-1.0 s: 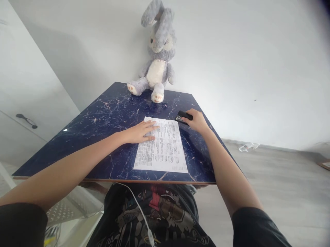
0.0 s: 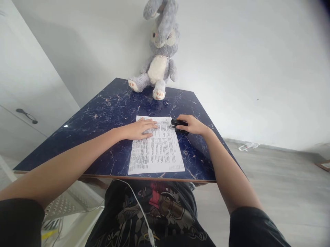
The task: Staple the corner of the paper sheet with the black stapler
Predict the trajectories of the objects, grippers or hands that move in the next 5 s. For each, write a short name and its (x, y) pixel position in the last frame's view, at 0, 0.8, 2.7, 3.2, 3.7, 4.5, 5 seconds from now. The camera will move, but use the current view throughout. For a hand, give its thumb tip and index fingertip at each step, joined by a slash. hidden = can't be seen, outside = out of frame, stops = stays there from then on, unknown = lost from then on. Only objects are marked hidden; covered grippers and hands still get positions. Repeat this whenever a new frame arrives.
black stapler: (179, 125) (184, 123) (140, 126) (164, 129) (173, 129) (169, 128) (168, 128)
printed paper sheet: (156, 144) (153, 144) (124, 141) (157, 145) (164, 144) (161, 143) (161, 143)
left hand: (152, 135)/(158, 129) (152, 136)/(158, 130) (133, 109)/(139, 112) (146, 115)/(146, 119) (153, 131)/(155, 125) (152, 133)/(155, 124) (152, 134)/(155, 124)
right hand: (175, 126)/(174, 124) (182, 122)/(182, 118) (128, 111)/(126, 107) (155, 122)/(148, 122) (169, 118)/(169, 118) (175, 128)/(165, 122) (178, 130)/(169, 124)

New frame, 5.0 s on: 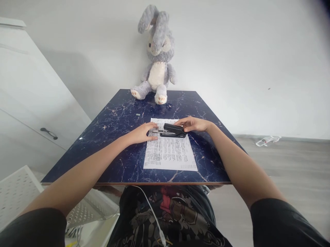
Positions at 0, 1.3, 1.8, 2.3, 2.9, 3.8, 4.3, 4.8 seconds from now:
black stapler: (173, 131) (158, 125) (167, 125) (159, 126) (169, 128) stops
left hand: (158, 139)/(160, 128) (152, 120)/(153, 122) (148, 115)/(147, 118) (160, 131)/(157, 132) (138, 120)/(139, 114) (141, 118)/(143, 118) (152, 124)/(154, 122) (155, 128)/(156, 128)
right hand: (184, 132)/(173, 126) (164, 128)/(155, 126) (167, 128)/(168, 126) (158, 136)/(153, 131) (189, 115)/(190, 116) (181, 118)/(179, 120) (180, 120)/(178, 121) (179, 120)/(178, 122)

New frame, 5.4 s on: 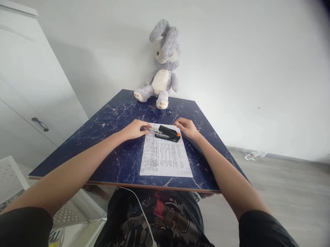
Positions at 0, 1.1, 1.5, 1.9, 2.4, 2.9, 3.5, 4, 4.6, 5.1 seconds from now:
black stapler: (168, 133) (186, 123) (184, 128) (184, 125) (180, 129) (178, 128) (179, 131) (180, 130) (177, 131) (170, 133)
printed paper sheet: (166, 150) (166, 150) (163, 152) (161, 154) (155, 159) (150, 161) (150, 160) (150, 161) (150, 162) (186, 156)
left hand: (150, 132)/(153, 129) (156, 138)/(158, 130) (153, 138)/(156, 132) (156, 141)/(161, 134) (158, 142)/(161, 137) (156, 144)/(164, 142) stops
right hand: (176, 124)/(174, 126) (184, 123)/(184, 122) (183, 128)/(182, 126) (182, 126)/(182, 124) (179, 130)/(177, 128) (177, 129)/(176, 127) (176, 133)/(175, 130) (177, 131)/(174, 128) (174, 132)/(171, 129) (166, 137)/(169, 132)

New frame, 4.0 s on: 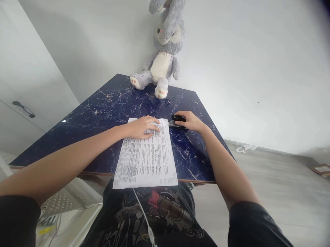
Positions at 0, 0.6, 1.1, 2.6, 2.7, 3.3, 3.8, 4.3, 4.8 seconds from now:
black stapler: (178, 121) (175, 122) (168, 124) (193, 129) (193, 129) (156, 120) (144, 120) (164, 121) (168, 119)
printed paper sheet: (146, 152) (146, 153) (183, 147) (183, 147) (183, 147) (145, 141) (129, 143) (151, 136) (159, 138)
left hand: (152, 134)/(159, 133) (153, 135)/(161, 134) (153, 135)/(161, 134) (145, 118)/(150, 122) (144, 117)/(150, 122) (138, 108)/(144, 112) (136, 106)/(141, 111) (151, 124)/(154, 121) (158, 137)/(158, 123)
right hand: (176, 122)/(173, 118) (172, 123)/(170, 120) (164, 128)/(167, 123) (192, 117)/(190, 118) (192, 118)/(189, 116) (152, 112)/(148, 110) (143, 115)/(139, 116) (170, 120)/(162, 122) (175, 126)/(167, 113)

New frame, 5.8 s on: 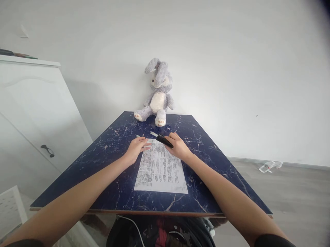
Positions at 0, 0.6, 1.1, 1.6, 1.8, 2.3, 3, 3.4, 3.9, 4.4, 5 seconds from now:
black stapler: (164, 141) (164, 145) (160, 146) (165, 149) stops
left hand: (149, 138)/(149, 139) (147, 137)/(146, 137) (157, 147)/(153, 142) (145, 136)/(144, 137) (141, 141)/(141, 136) (140, 141)/(143, 142) (152, 146)/(156, 143) (152, 146)/(156, 143) (148, 146)/(149, 148) (150, 148)/(151, 149) (151, 145)/(152, 145)
right hand: (165, 144)/(162, 141) (163, 148)/(163, 145) (157, 153)/(154, 148) (171, 138)/(168, 137) (186, 138)/(184, 137) (175, 138)/(173, 139) (162, 152)/(162, 149) stops

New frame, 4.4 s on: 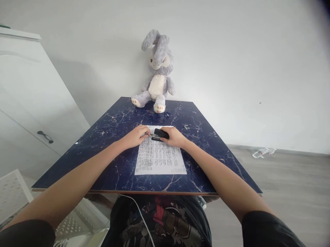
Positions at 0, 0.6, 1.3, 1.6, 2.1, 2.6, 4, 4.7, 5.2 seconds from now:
left hand: (148, 134)/(149, 136) (149, 131)/(150, 132) (151, 133)/(151, 134) (150, 133)/(150, 134) (152, 135)/(151, 135) (148, 129)/(150, 128) (152, 136)/(151, 134) (149, 136)/(149, 132) (157, 138)/(155, 133)

